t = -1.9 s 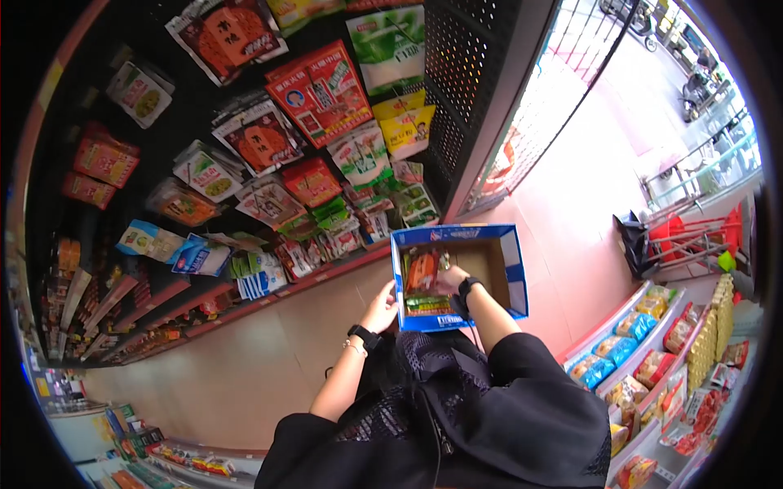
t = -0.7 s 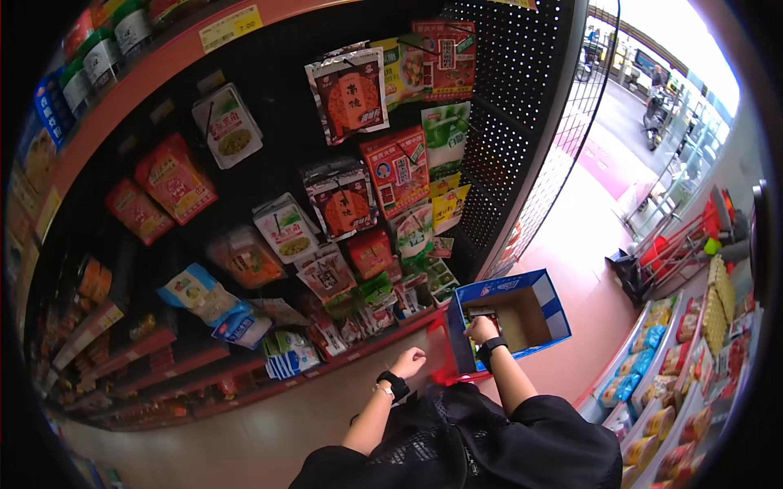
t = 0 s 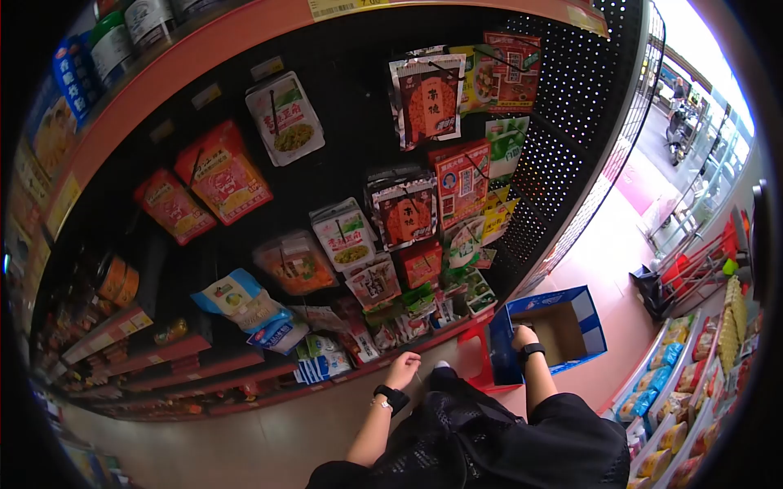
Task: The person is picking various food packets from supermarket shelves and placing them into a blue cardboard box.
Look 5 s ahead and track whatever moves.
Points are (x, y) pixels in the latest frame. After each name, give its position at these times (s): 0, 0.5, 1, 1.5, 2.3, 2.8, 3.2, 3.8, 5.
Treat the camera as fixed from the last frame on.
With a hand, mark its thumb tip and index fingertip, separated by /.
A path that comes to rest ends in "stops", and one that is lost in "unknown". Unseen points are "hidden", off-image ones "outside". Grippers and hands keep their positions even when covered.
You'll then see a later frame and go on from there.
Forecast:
dark red and orange seasoning packet: (428, 100) (428, 100) (428, 100) (460, 124) (431, 211) (483, 317) (536, 318) (572, 333) (538, 336)
left hand: (418, 356)/(420, 352) (405, 177)/(391, 157) (434, 131)/(423, 126) (451, 145)/(450, 144) (443, 254)/(439, 245) (492, 346)/(492, 327) (547, 341)/(544, 337) (580, 343)/(578, 344) (561, 337)/(560, 336)
right hand: (516, 339)/(515, 337) (501, 191)/(490, 192) (474, 123)/(462, 117) (493, 142)/(485, 133) (493, 246)/(488, 234) (526, 351)/(534, 338) (571, 345)/(571, 333) (599, 336)/(597, 336) (550, 358)/(544, 356)

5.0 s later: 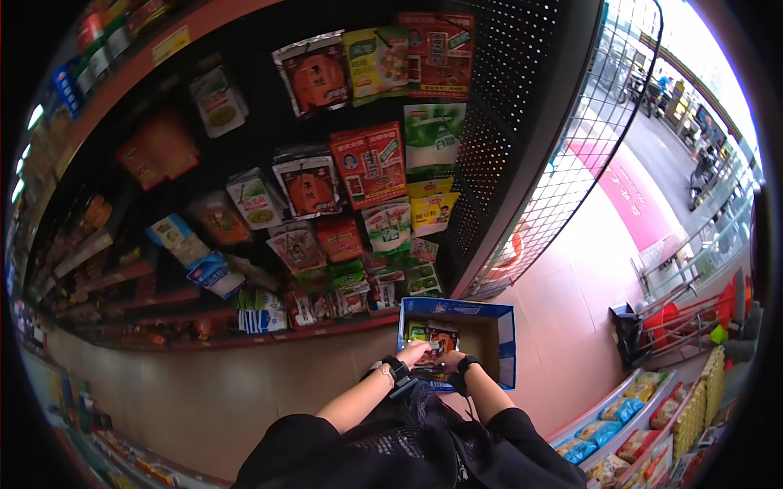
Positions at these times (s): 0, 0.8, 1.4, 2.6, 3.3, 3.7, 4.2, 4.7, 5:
white and green spicy bean packets: (219, 101) (219, 101) (219, 101) (219, 101) (221, 114) (213, 127) (205, 131) (204, 138) (203, 145)
left hand: (433, 344)/(436, 343) (360, 363)/(367, 364) (271, 349)/(276, 348) (184, 130)/(188, 121) (187, 118)/(193, 113) (180, 127)/(182, 122) (168, 138)/(172, 131) (167, 158)/(169, 147) (165, 167)/(168, 153)
right hand: (435, 366)/(432, 362) (381, 373)/(393, 364) (379, 362)/(384, 361) (212, 129)/(214, 114) (207, 112)/(209, 102) (197, 118)/(199, 110) (186, 129)/(193, 117) (184, 146)/(190, 129) (184, 155)/(191, 136)

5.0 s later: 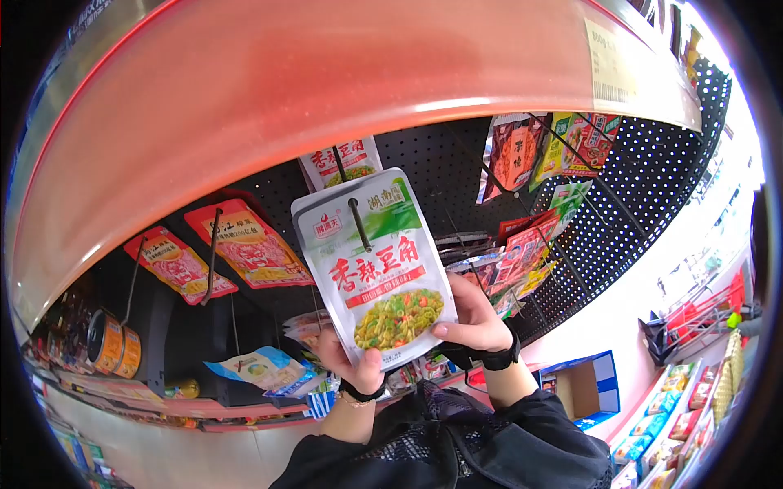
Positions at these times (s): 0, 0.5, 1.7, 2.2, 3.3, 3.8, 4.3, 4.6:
white and green spicy bean packets: (377, 269) (383, 287) (383, 289) (393, 319) (459, 379) (593, 367) (597, 402) (571, 400)
left hand: (375, 352)/(338, 306) (387, 379)/(357, 336) (370, 340)/(376, 314) (368, 375)/(374, 344) (436, 421)/(435, 396) (586, 381)/(584, 373) (586, 412)/(581, 414) (577, 421)/(571, 417)
right hand: (436, 329)/(420, 281) (448, 352)/(428, 295) (427, 332)/(419, 297) (442, 368)/(425, 318) (491, 412)/(476, 395) (597, 392)/(594, 373) (604, 406)/(598, 401) (577, 400)/(573, 399)

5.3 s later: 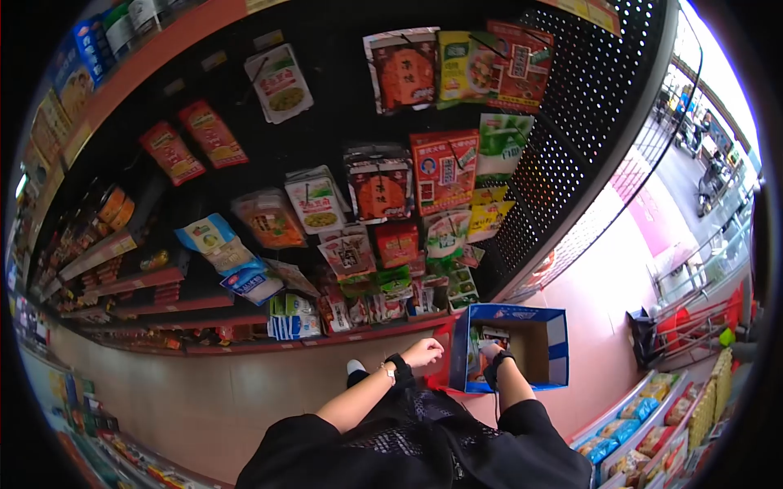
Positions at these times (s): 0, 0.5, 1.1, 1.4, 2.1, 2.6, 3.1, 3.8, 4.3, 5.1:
white and green spicy bean packets: (485, 351) (480, 334) stops
white and green spicy bean packets: (279, 83) (279, 83) (279, 83) (279, 83) (279, 93) (272, 97) (261, 114) (249, 131) (240, 135) (235, 135)
left hand: (441, 347)/(443, 349) (376, 253)/(383, 252) (242, 180)/(252, 167) (262, 140)/(261, 119) (255, 107)/(246, 100) (244, 111)/(245, 103) (231, 137)/(233, 134) (225, 162)/(224, 156) (214, 170)/(216, 166) (218, 178)/(222, 175)
right hand: (483, 354)/(483, 354) (483, 306)/(481, 305) (373, 198)/(367, 190) (315, 130)/(314, 114) (283, 98)/(292, 80) (278, 93)/(276, 89) (262, 119)/(268, 106) (253, 145)/(264, 126) (245, 155)/(257, 133) (246, 168)/(258, 148)

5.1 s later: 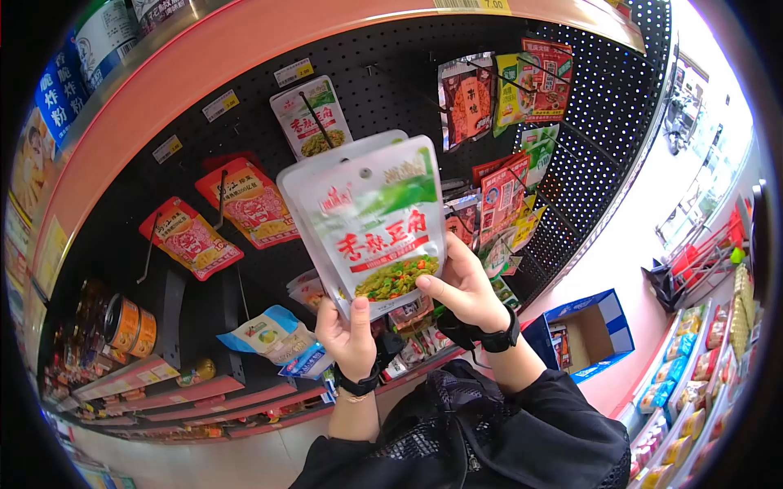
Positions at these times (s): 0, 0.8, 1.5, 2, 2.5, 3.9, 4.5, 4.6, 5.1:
white and green spicy bean packets: (371, 227) (491, 326) (637, 301) (599, 334) (580, 349) (571, 370) hidden hidden hidden
white and green spicy bean packets: (311, 120) (311, 120) (311, 120) (311, 120) (311, 120) (311, 120) (311, 120) (311, 120) (323, 139)
left hand: (362, 295)/(359, 288) (478, 314)/(482, 288) (615, 320)/(603, 309) (593, 357)/(587, 355) (592, 363)/(586, 359) (436, 390)/(436, 388) (345, 230)/(350, 207) (336, 190)/(330, 176) (324, 165)/(310, 159)
right hand: (421, 275)/(419, 241) (505, 303)/(501, 291) (634, 312)/(634, 308) (589, 340)/(587, 337) (576, 362)/(574, 361) (536, 336)/(531, 337) (437, 169)/(414, 158) (408, 152)/(389, 143) (367, 144)/(352, 136)

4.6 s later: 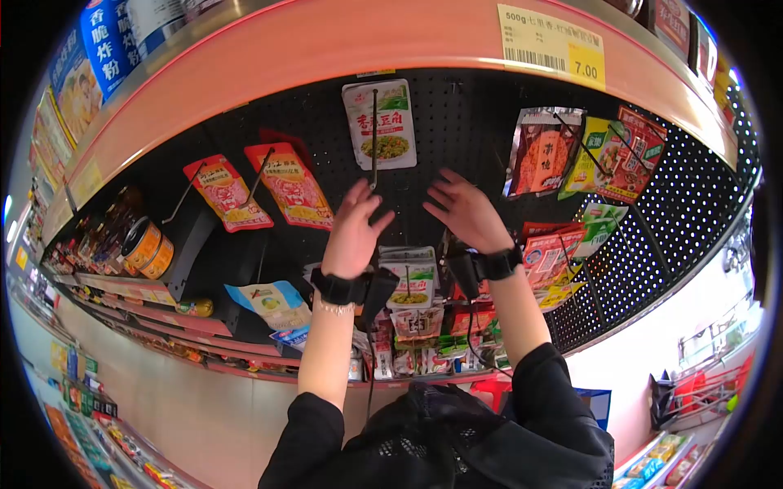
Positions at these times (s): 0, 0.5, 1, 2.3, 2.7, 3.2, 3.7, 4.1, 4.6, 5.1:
white and green spicy bean packets: (379, 125) (387, 138) (377, 135) (386, 181) (388, 220) (390, 247) (382, 261) (381, 304) (382, 366) (497, 397)
left hand: (368, 197)/(370, 180) (373, 166)/(364, 154) (368, 155)/(358, 143) (375, 193)/(373, 176) (379, 245)/(381, 228) (372, 276)/(377, 255) (369, 298)/(372, 284) (366, 340)/(366, 330) (364, 399)/(368, 391) (488, 413)/(479, 412)
right hand: (452, 184)/(440, 168) (418, 161)/(409, 147) (407, 167)/(409, 146) (416, 180)/(407, 156) (417, 210)/(414, 181) (426, 246)/(420, 184) (424, 294)/(414, 208) (408, 342)/(398, 284) (404, 411)/(399, 396) (520, 425)/(520, 422)

